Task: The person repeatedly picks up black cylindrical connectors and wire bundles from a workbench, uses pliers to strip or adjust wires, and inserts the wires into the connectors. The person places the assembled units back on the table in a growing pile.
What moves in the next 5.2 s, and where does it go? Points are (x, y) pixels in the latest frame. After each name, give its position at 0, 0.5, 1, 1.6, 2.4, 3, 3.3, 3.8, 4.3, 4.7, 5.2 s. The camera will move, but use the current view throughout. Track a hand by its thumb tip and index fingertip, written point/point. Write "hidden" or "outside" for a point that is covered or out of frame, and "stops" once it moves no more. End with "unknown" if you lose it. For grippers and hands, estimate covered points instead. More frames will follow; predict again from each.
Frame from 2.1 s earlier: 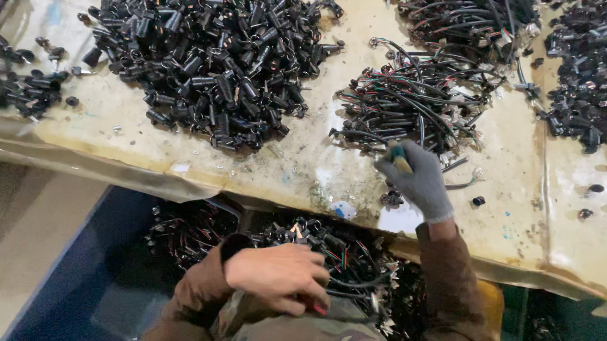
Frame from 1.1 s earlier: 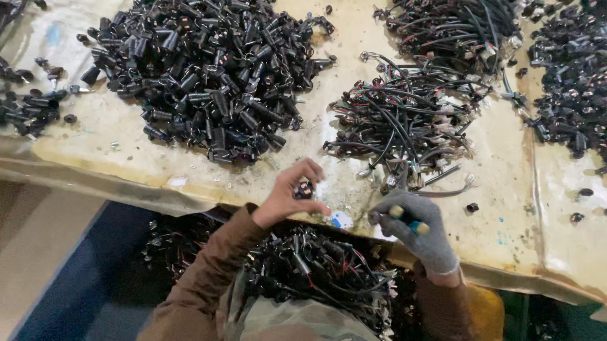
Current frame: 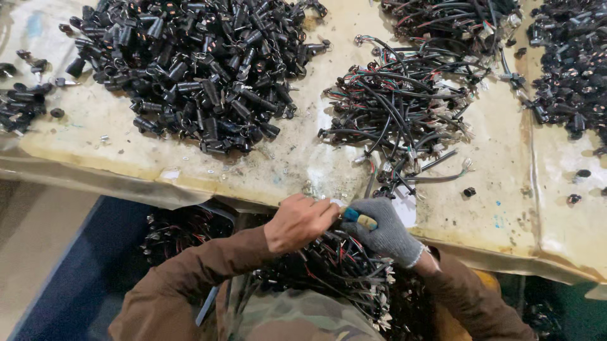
blue and yellow handled pliers: (357, 218) (339, 212) (317, 138) (394, 189) (332, 193) (345, 203) (344, 212) (349, 232) (354, 215) (416, 237) (426, 186)
black cylindrical connector: (328, 219) (316, 209) (315, 257) hidden hidden hidden hidden hidden hidden hidden hidden
black wire lead with plug: (370, 187) (378, 185) (349, 273) hidden hidden hidden hidden hidden hidden hidden hidden
black cylindrical connector: hidden hidden hidden (280, 118) (308, 195) (311, 207) (312, 217) (315, 225) (316, 219) (343, 261) (309, 265)
black wire lead with plug: hidden hidden hidden (389, 150) (361, 162) (369, 167) (360, 173) (375, 170) (340, 172) (362, 204) (348, 274)
left hand: (325, 215)/(329, 208) (311, 222)/(319, 204) (296, 274)/(322, 243) (288, 125)/(279, 112) (316, 203)/(313, 188) (307, 212)/(319, 194) (314, 220)/(319, 204) (332, 244)/(332, 219) (327, 233)/(318, 218) (351, 275)/(352, 252) (306, 271)/(325, 262)
right hand: (346, 224)/(347, 216) (342, 212)/(339, 201) (324, 142)/(319, 131) (376, 181)/(376, 172) (323, 201)/(327, 181) (329, 202)/(331, 189) (328, 209)/(324, 198) (335, 230)/(333, 220) (328, 219)/(337, 208) (430, 246)/(399, 242) (392, 181)/(397, 186)

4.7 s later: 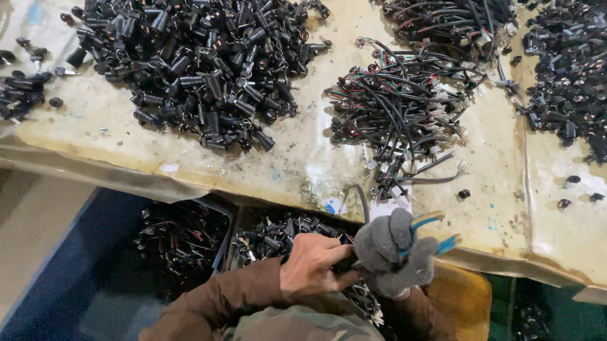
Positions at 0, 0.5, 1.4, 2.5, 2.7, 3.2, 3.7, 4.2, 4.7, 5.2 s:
blue and yellow handled pliers: (417, 239) (427, 190) (363, 180) (380, 236) (384, 251) (368, 265) (358, 258) (350, 257) (410, 260) (386, 243)
black cylindrical connector: (343, 262) (310, 265) hidden hidden hidden hidden hidden hidden hidden hidden
black wire lead with plug: (364, 207) (348, 275) hidden hidden hidden hidden hidden hidden hidden hidden
black cylindrical connector: hidden hidden (244, 132) (323, 239) (319, 253) (327, 263) (322, 259) (327, 255) (341, 279) (338, 260)
black wire lead with plug: hidden hidden (370, 125) (377, 197) (393, 191) (377, 211) (357, 206) (366, 203) (371, 220) (361, 205)
left hand: (351, 276)/(353, 254) (307, 271)/(326, 263) (250, 150)/(259, 132) (334, 255)/(343, 229) (336, 253)/(344, 237) (332, 280)/(339, 261) (325, 272)/(325, 255) (333, 268)/(339, 241) (348, 289)/(351, 266) (338, 267)/(342, 251)
right hand: (432, 248)/(400, 244) (395, 184)/(399, 189) (346, 188)/(346, 183) (345, 237)/(354, 224) (352, 249)/(362, 236) (349, 272)/(352, 255) (341, 266)/(344, 249) (339, 261)/(341, 248) (441, 277)/(399, 263) (367, 241)/(367, 247)

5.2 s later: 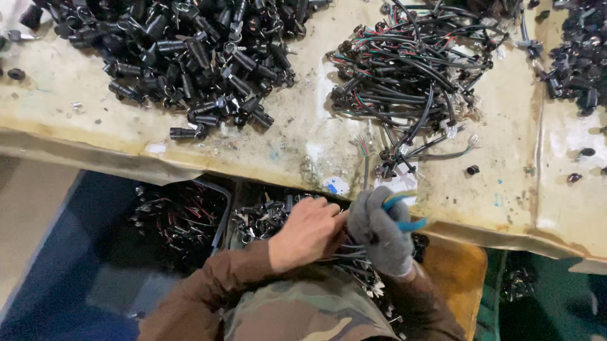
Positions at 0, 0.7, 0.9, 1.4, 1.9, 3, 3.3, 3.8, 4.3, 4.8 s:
blue and yellow handled pliers: (395, 214) (403, 87) (484, 99) (336, 171) (392, 212) (369, 218) (407, 221) (399, 159) (542, 131) (339, 183)
black cylindrical connector: (262, 117) (262, 117) (255, 114) (300, 133) (323, 193) (323, 220) (338, 250) (316, 255) hidden hidden
black wire lead with plug: hidden hidden (421, 118) (362, 134) (369, 134) (325, 166) (329, 189) (362, 230) (352, 229) hidden
black cylindrical connector: hidden hidden hidden hidden hidden hidden hidden hidden (257, 100) (272, 147)
black wire lead with plug: hidden hidden hidden hidden hidden hidden hidden hidden (459, 129) (379, 155)
left hand: (340, 234)/(344, 218) (310, 225)/(327, 207) (251, 134)/(269, 103) (312, 143)/(301, 124) (343, 213)/(341, 203) (331, 231)/(323, 219) (347, 265)/(353, 246) (309, 269)/(330, 261) (269, 105)/(250, 93) (291, 153)/(272, 140)
right hand: (374, 212)/(374, 217) (381, 82)/(389, 82) (471, 82)/(458, 75) (336, 180)/(341, 159) (360, 192)/(361, 188) (337, 212)/(346, 210) (418, 218)/(387, 232) (385, 163)/(395, 153) (561, 113)/(534, 109) (327, 199)/(328, 182)

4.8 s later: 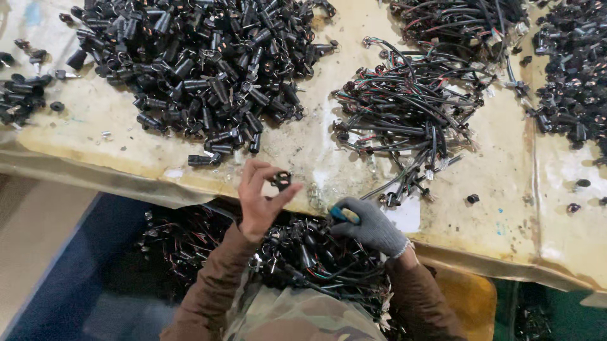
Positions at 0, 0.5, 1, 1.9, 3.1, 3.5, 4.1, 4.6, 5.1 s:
blue and yellow handled pliers: (343, 215) (381, 214) (362, 253) (354, 245) (363, 173) (360, 194) (434, 256) (364, 222) (405, 234)
black cylindrical connector: (281, 180) (321, 220) (333, 250) (326, 245) hidden hidden hidden hidden hidden
black wire lead with plug: (381, 189) (404, 187) (387, 186) (392, 201) hidden hidden hidden hidden hidden
black cylindrical connector: (201, 160) (201, 160) (201, 160) (201, 160) (201, 160) (227, 165) (334, 220) (332, 230) (351, 237)
black wire lead with plug: hidden hidden hidden hidden hidden (394, 166) (395, 153) (342, 181) (363, 202)
left hand: (298, 186)/(281, 174) (338, 233)/(335, 220) (335, 268)/(326, 248) (334, 256)/(328, 241) (234, 188)/(244, 163) (226, 176)/(223, 156) (346, 238)/(353, 217) (335, 246)/(325, 226) (359, 248)/(351, 231)
right hand: (332, 230)/(333, 214) (360, 229)/(370, 218) (371, 257)/(349, 240) (351, 248)/(343, 232) (349, 174)/(361, 163) (347, 199)/(358, 190) (392, 238)/(395, 229) (338, 227)/(342, 212) (352, 244)/(384, 223)

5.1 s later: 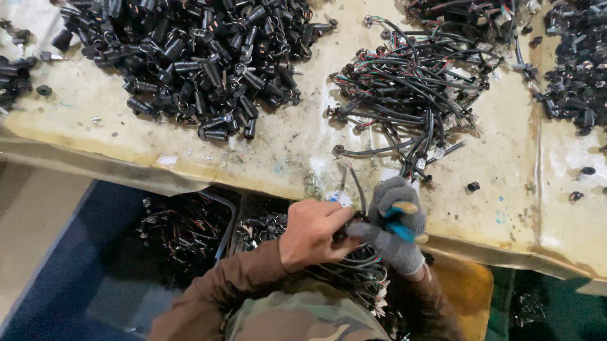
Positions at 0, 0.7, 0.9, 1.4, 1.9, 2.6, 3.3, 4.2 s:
blue and yellow handled pliers: (402, 223) (430, 244) (431, 242) (400, 188) (357, 155) (346, 183) (356, 174) (366, 236)
black cylindrical connector: (345, 228) (348, 245) (351, 248) (309, 261) hidden hidden hidden hidden
black wire lead with plug: (359, 189) (369, 198) (371, 199) (352, 263) hidden hidden hidden hidden
black cylindrical connector: (249, 128) (249, 128) (249, 128) (249, 128) (245, 129) (321, 188) (324, 214) (330, 244)
black wire lead with plug: hidden hidden hidden hidden hidden (391, 155) (397, 158) (359, 184)
left hand: (355, 237)/(347, 219) (355, 258)/(356, 234) (357, 264)/(355, 242) (311, 279)/(322, 267) (263, 133)/(242, 120) (320, 187)/(340, 175) (326, 211)/(333, 212) (343, 257)/(338, 241)
right hand: (347, 233)/(382, 211) (463, 265)/(420, 247) (464, 262)/(421, 254) (356, 192)/(370, 190) (339, 158)/(342, 157) (344, 195)/(349, 172) (350, 180)/(356, 169) (341, 238)/(349, 224)

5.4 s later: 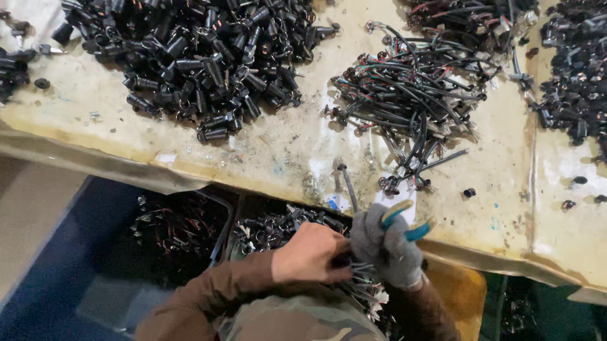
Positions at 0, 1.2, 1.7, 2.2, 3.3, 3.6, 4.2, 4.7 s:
blue and yellow handled pliers: (400, 225) (392, 136) (338, 163) (473, 183) (361, 240) (367, 216) (361, 212) (364, 220)
black cylindrical connector: (341, 258) (294, 246) (294, 246) (294, 246) hidden hidden hidden hidden
black wire lead with plug: (349, 189) (351, 263) (351, 263) (351, 263) hidden hidden hidden hidden
black cylindrical connector: hidden hidden (308, 121) (311, 135) (329, 225) (328, 215) (326, 220) (327, 226)
black wire lead with plug: hidden hidden hidden (377, 153) (368, 179) (357, 176) (357, 175) (346, 177)
left hand: (348, 275)/(347, 261) (327, 77)/(327, 67) (304, 134)/(315, 118) (317, 148)/(315, 129) (338, 245)/(338, 224) (335, 233)/(322, 213) (330, 235)/(322, 215) (329, 240)/(316, 217)
right hand: (396, 234)/(380, 238) (377, 142)/(395, 132) (335, 177)/(341, 152) (444, 167)/(446, 152) (355, 238)/(345, 219) (340, 213)/(343, 202) (338, 217)/(340, 212) (339, 219)/(339, 211)

